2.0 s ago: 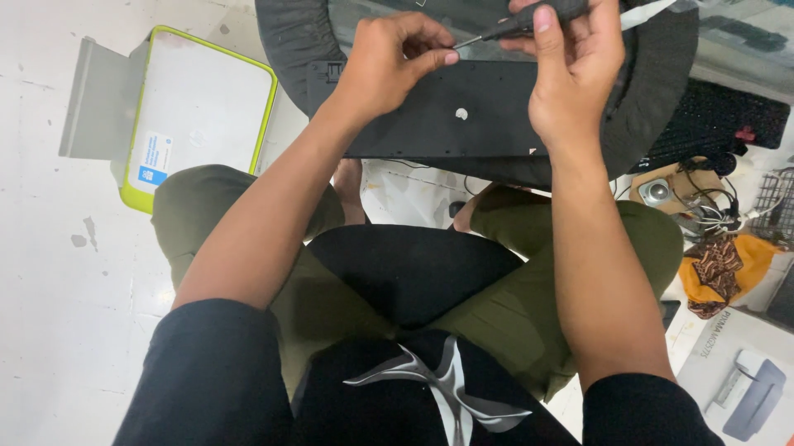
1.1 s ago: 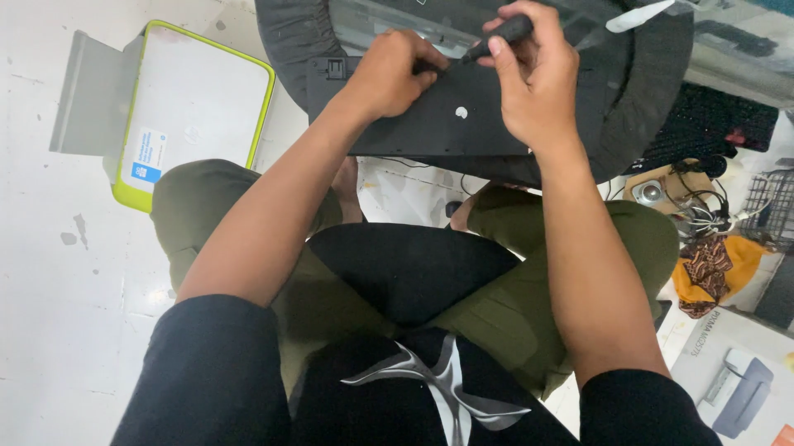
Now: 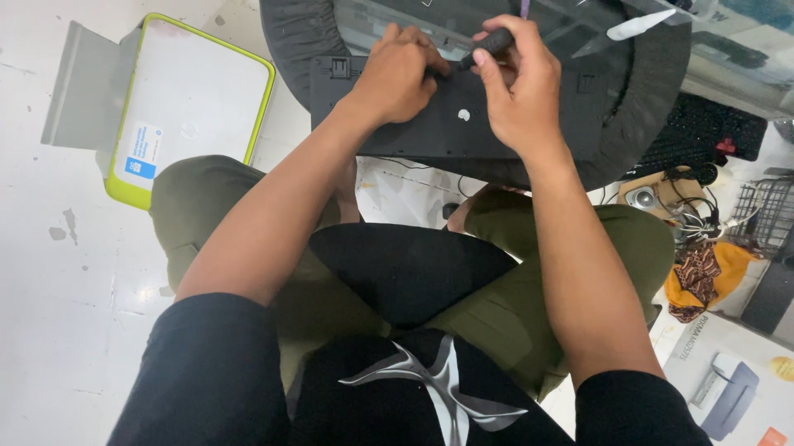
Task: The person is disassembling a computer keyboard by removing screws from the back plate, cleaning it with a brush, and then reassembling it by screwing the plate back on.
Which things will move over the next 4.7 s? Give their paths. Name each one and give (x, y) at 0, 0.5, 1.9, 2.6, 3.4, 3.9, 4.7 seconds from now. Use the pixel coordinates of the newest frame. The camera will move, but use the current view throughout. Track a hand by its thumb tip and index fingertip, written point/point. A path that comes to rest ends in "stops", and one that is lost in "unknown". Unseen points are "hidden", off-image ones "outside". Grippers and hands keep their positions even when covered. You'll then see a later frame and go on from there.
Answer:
black-handled screwdriver: (484, 48) (476, 37) (552, 28) (648, 34) (645, 54) (630, 65) (588, 88)
left hand: (429, 78)/(447, 70) (446, 77)/(464, 41) (451, 87)/(433, 52) (458, 74)/(440, 50) (451, 66)/(454, 58) (499, 78)/(506, 59) (549, 71)/(552, 57)
right hand: (479, 55)/(485, 31) (451, 40)/(495, 39) (592, 5)/(610, 14) (697, 22)/(714, 29) (689, 38)/(703, 34) (678, 43)/(678, 38) (568, 73)/(563, 69)

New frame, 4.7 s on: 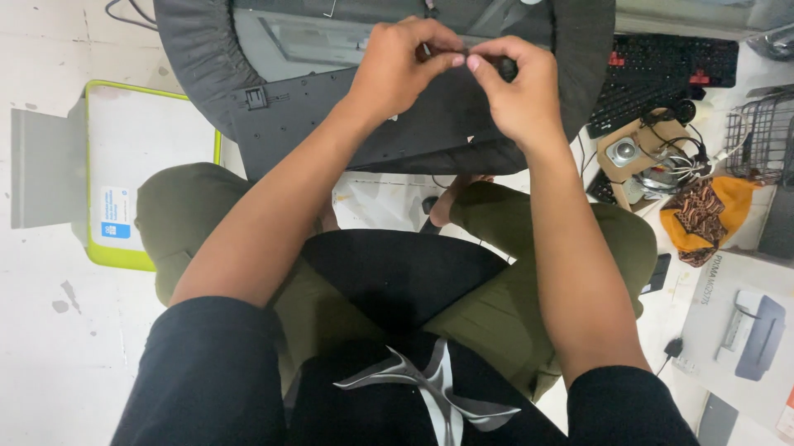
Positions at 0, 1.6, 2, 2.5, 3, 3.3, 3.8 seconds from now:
black-handled screwdriver: (501, 67) (489, 54) (353, 115) (293, 132) (284, 133) (283, 134) (268, 106)
black keyboard with white sticker on its back plate: (390, 115) (390, 115) (383, 118) (360, 132) stops
left hand: (459, 58)/(458, 44) (292, 52)/(275, 59) (251, 130)/(223, 150) (256, 148)/(244, 172) (255, 144)/(249, 168) (252, 146)/(243, 171) (257, 141)/(248, 169)
right hand: (476, 57)/(472, 54) (457, 51)/(456, 51) (326, 119)/(325, 121) (271, 137)/(268, 136) (267, 136)/(263, 135) (269, 135)/(267, 133) (274, 109)/(241, 87)

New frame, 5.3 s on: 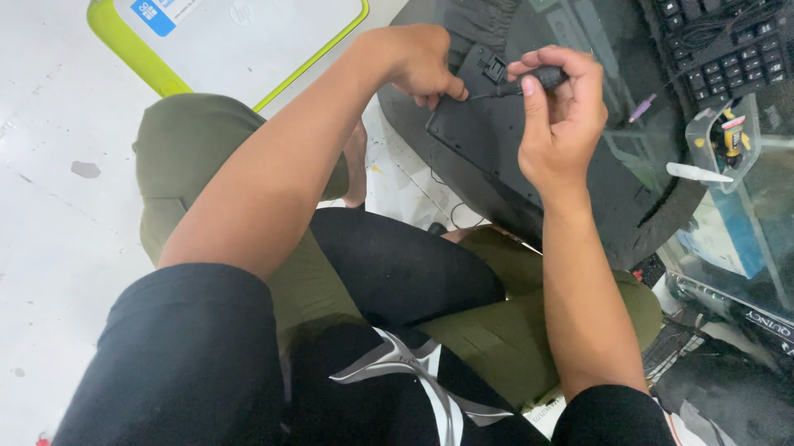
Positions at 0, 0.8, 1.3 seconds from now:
right hand: (533, 76)/(541, 58) (532, 84)/(529, 38) (547, 69)/(546, 47)

